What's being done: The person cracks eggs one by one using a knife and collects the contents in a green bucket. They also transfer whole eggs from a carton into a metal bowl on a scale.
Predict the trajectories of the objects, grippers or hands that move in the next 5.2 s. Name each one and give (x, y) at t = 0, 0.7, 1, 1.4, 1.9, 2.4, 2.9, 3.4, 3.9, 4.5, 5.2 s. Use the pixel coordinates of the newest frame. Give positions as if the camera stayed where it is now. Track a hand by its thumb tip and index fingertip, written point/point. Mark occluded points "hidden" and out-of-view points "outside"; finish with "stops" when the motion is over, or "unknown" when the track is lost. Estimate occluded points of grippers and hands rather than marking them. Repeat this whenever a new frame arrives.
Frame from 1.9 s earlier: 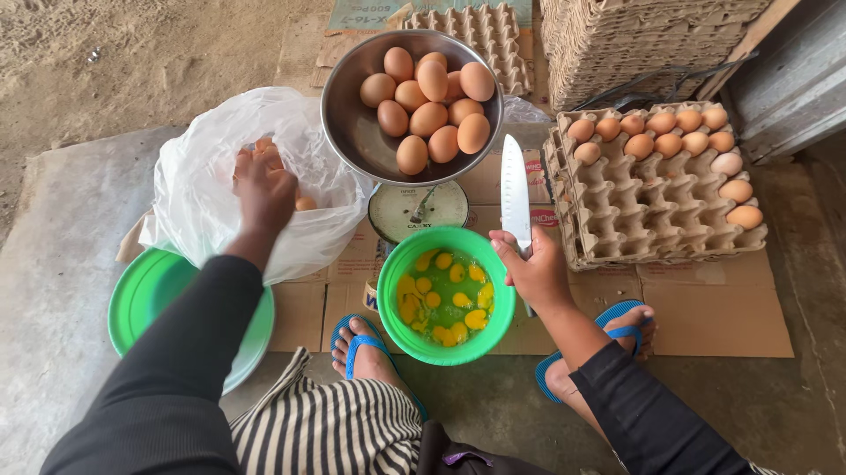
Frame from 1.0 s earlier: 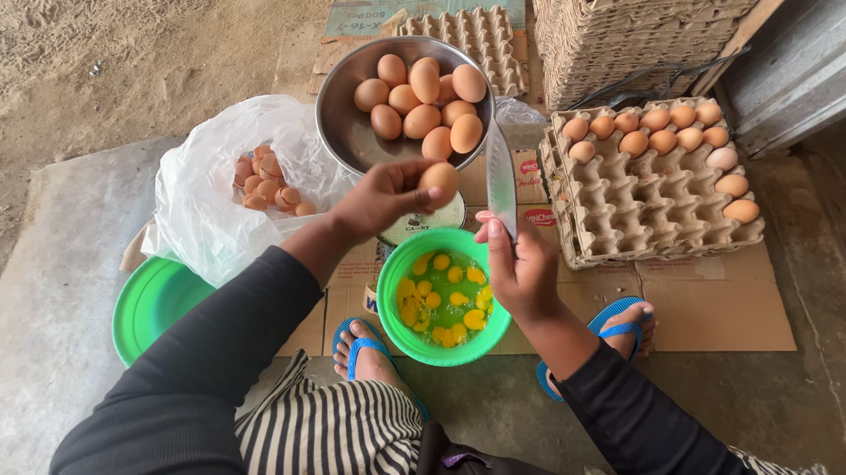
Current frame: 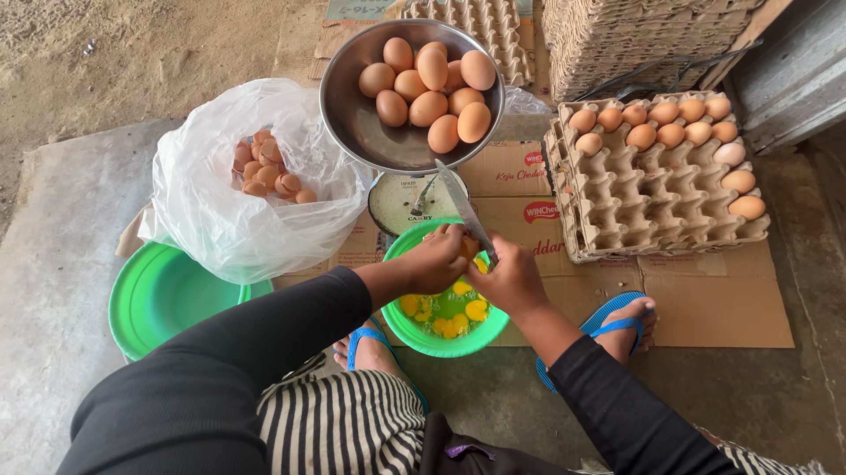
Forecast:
kitchen knife: (467, 215) (487, 202) (497, 204) (483, 194) (485, 203) (510, 167) (485, 181) (466, 206) (475, 208) (498, 204) (488, 205)
brown egg: (464, 245) (445, 250) (304, 181) hidden hidden hidden hidden hidden hidden hidden hidden
brown egg: (391, 108) (391, 108) (391, 108) (391, 108) (385, 104) (448, 166) (466, 216) (469, 237) (460, 229) (268, 150) hidden
left hand: (463, 260)/(464, 233) (447, 265)/(452, 239) (326, 200)/(314, 184) (359, 119)/(342, 76) (392, 132)/(387, 115) (450, 170)/(457, 149) (473, 226)/(484, 204) (467, 246)/(468, 230) (453, 247)/(464, 216) (293, 161)/(268, 149) (378, 93)/(373, 63)
right hand: (462, 261)/(473, 238) (476, 243)/(484, 232) (482, 247)/(491, 241) (472, 242)/(482, 237) (476, 250)/(481, 239) (499, 217)/(490, 209) (475, 236)/(484, 213) (463, 253)/(471, 228) (477, 242)/(484, 217) (488, 244)/(499, 226) (486, 243)/(493, 227)

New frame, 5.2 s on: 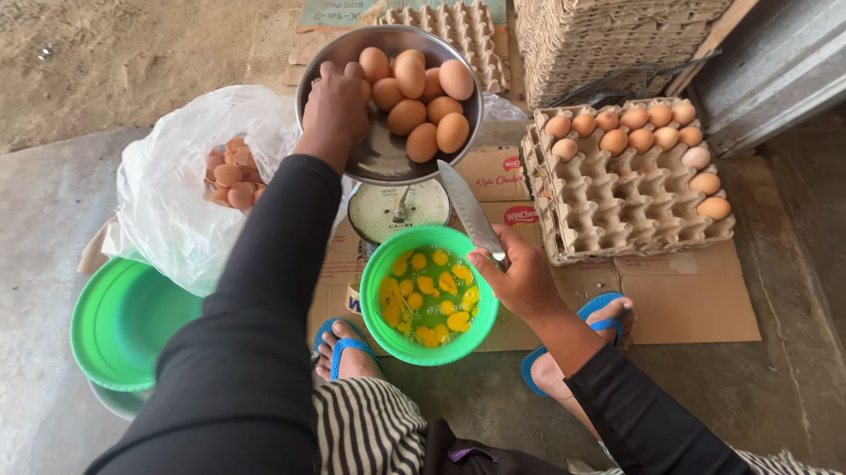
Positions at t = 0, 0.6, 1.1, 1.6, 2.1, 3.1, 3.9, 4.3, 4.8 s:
kitchen knife: (473, 218) (452, 197) (447, 210) (457, 216) (470, 204) (481, 208) (460, 185) (458, 188) (468, 195)
brown egg: (358, 90) (437, 194) (453, 245) (454, 251) (447, 244) hidden hidden hidden hidden
brown egg: (423, 142) (423, 142) (423, 142) (423, 142) (423, 142) (421, 142) (443, 181) (442, 196) (447, 201)
left hand: (361, 104)/(355, 74) (444, 203)/(455, 180) (457, 250)/(459, 245) (447, 270)/(449, 231) (448, 264)/(456, 229) (428, 170)/(429, 125) (439, 179)/(452, 161) (449, 195)/(455, 176) (446, 198)/(457, 185)
right hand: (472, 256)/(478, 239) (467, 230)/(466, 233) (450, 262)/(456, 229) (463, 259)/(464, 230) (463, 247)/(469, 222) (469, 254)/(473, 226) (476, 221)/(475, 222) (474, 226)/(477, 230) (474, 230)/(474, 228)

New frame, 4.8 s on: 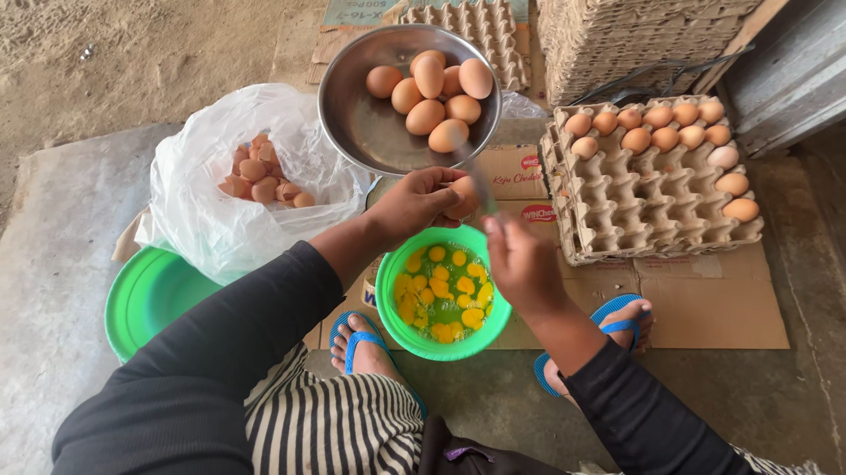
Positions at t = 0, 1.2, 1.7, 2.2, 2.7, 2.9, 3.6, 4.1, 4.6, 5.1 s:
kitchen knife: (482, 193) (456, 220) (478, 205) (498, 199) (489, 197) (493, 199) (464, 163) (476, 188) (486, 200) (498, 189)
brown egg: (461, 198) (466, 252) (459, 228) (337, 204) hidden hidden hidden hidden hidden hidden
brown egg: (407, 96) (407, 96) (407, 96) (407, 96) (407, 96) (399, 94) (455, 155) (471, 221) (471, 234) (447, 243)
left hand: (460, 195)/(471, 183) (467, 258)/(461, 242) (444, 249)/(469, 210) (342, 220)/(339, 216) (403, 127)/(415, 97) (419, 125)/(425, 107) (450, 166)/(459, 146) (471, 231)/(476, 212) (460, 251)/(473, 206) (447, 259)/(461, 236)
right hand: (487, 227)/(487, 225) (457, 265)/(464, 234) (480, 247)/(480, 222) (484, 239)/(493, 235) (478, 237)/(486, 236) (482, 240)/(492, 240) (481, 206)/(480, 211) (468, 241)/(481, 219) (481, 246)/(490, 218) (484, 235)/(492, 212)

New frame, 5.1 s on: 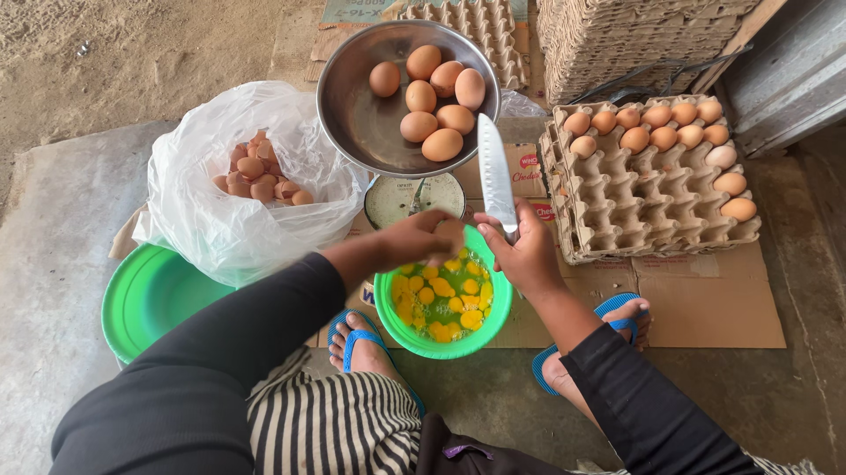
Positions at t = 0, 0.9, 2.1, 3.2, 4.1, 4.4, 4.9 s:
kitchen knife: (498, 183) (484, 191) (475, 194) (488, 202) (516, 163) (480, 168) (475, 195)
brown egg: (419, 127) (414, 117) (470, 232) (287, 175) hidden hidden hidden
brown egg: (420, 96) (420, 96) (420, 96) (420, 96) (445, 148) (445, 184) (464, 238)
left hand: (447, 254)/(461, 230) (420, 134)/(429, 111) (471, 236)/(474, 219) (310, 185)/(304, 171) (443, 166)/(450, 127) (455, 195)/(466, 156) (472, 239)/(474, 220)
right hand: (484, 229)/(493, 206) (471, 240)/(476, 227) (466, 244)/(477, 222) (481, 242)/(489, 222) (503, 199)/(494, 198) (479, 209)/(481, 211) (465, 248)/(480, 227)

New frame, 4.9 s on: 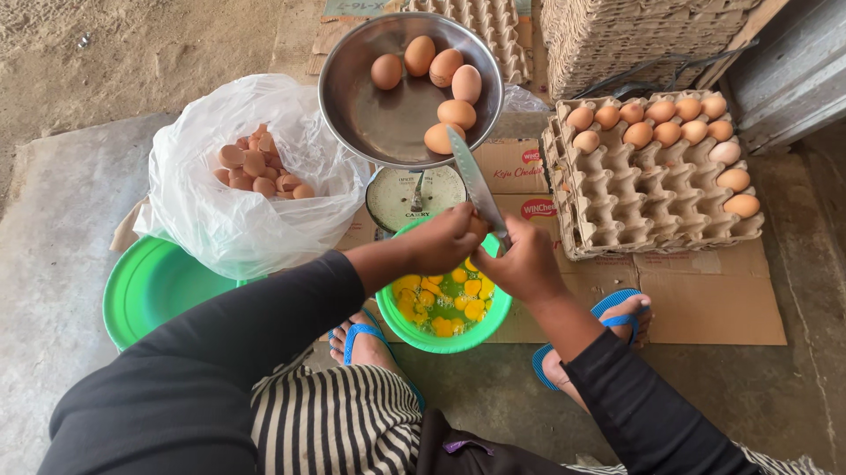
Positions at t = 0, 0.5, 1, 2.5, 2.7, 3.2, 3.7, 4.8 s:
kitchen knife: (480, 191) (471, 210) (475, 222) (492, 195) (497, 196) (522, 149) (482, 181) (486, 194)
brown egg: (443, 139) (443, 139) (443, 139) (442, 135) (443, 136) (456, 151) (470, 212) (429, 221)
left hand: (476, 236)/(478, 217) (468, 258)/(474, 241) (456, 246)/(480, 207) (429, 139)/(441, 126) (433, 155)/(457, 132) (449, 168)/(463, 122) (461, 228)/(477, 192) (433, 234)/(434, 211)
right hand: (470, 245)/(485, 224) (474, 249)/(478, 222) (488, 241)/(482, 218) (481, 240)/(482, 228) (487, 242)/(486, 234) (504, 193)/(496, 202) (474, 231)/(486, 206) (478, 238)/(482, 215)

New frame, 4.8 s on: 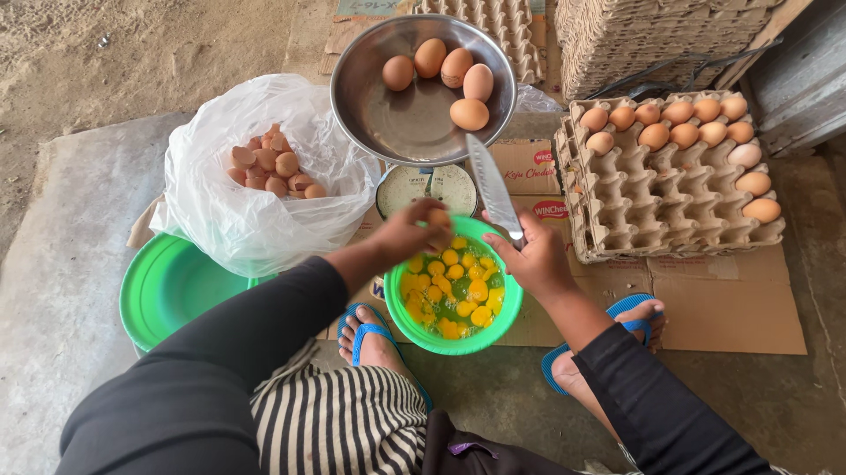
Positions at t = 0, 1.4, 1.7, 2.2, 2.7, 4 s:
kitchen knife: (496, 194) (524, 150) (495, 156) (475, 196) (493, 195) (507, 184)
brown egg: (398, 73) (453, 143) (463, 175) (470, 228) (466, 219) hidden
left hand: (441, 234)/(443, 210) (447, 160)/(453, 125) (461, 195)/(472, 162) (466, 243)/(474, 210) (452, 249)/(477, 203) (460, 134)/(465, 99)
right hand: (487, 238)/(491, 215) (506, 191)/(500, 191) (487, 201)/(496, 203) (476, 244)/(482, 215) (489, 234)/(494, 207) (499, 226)/(504, 219)

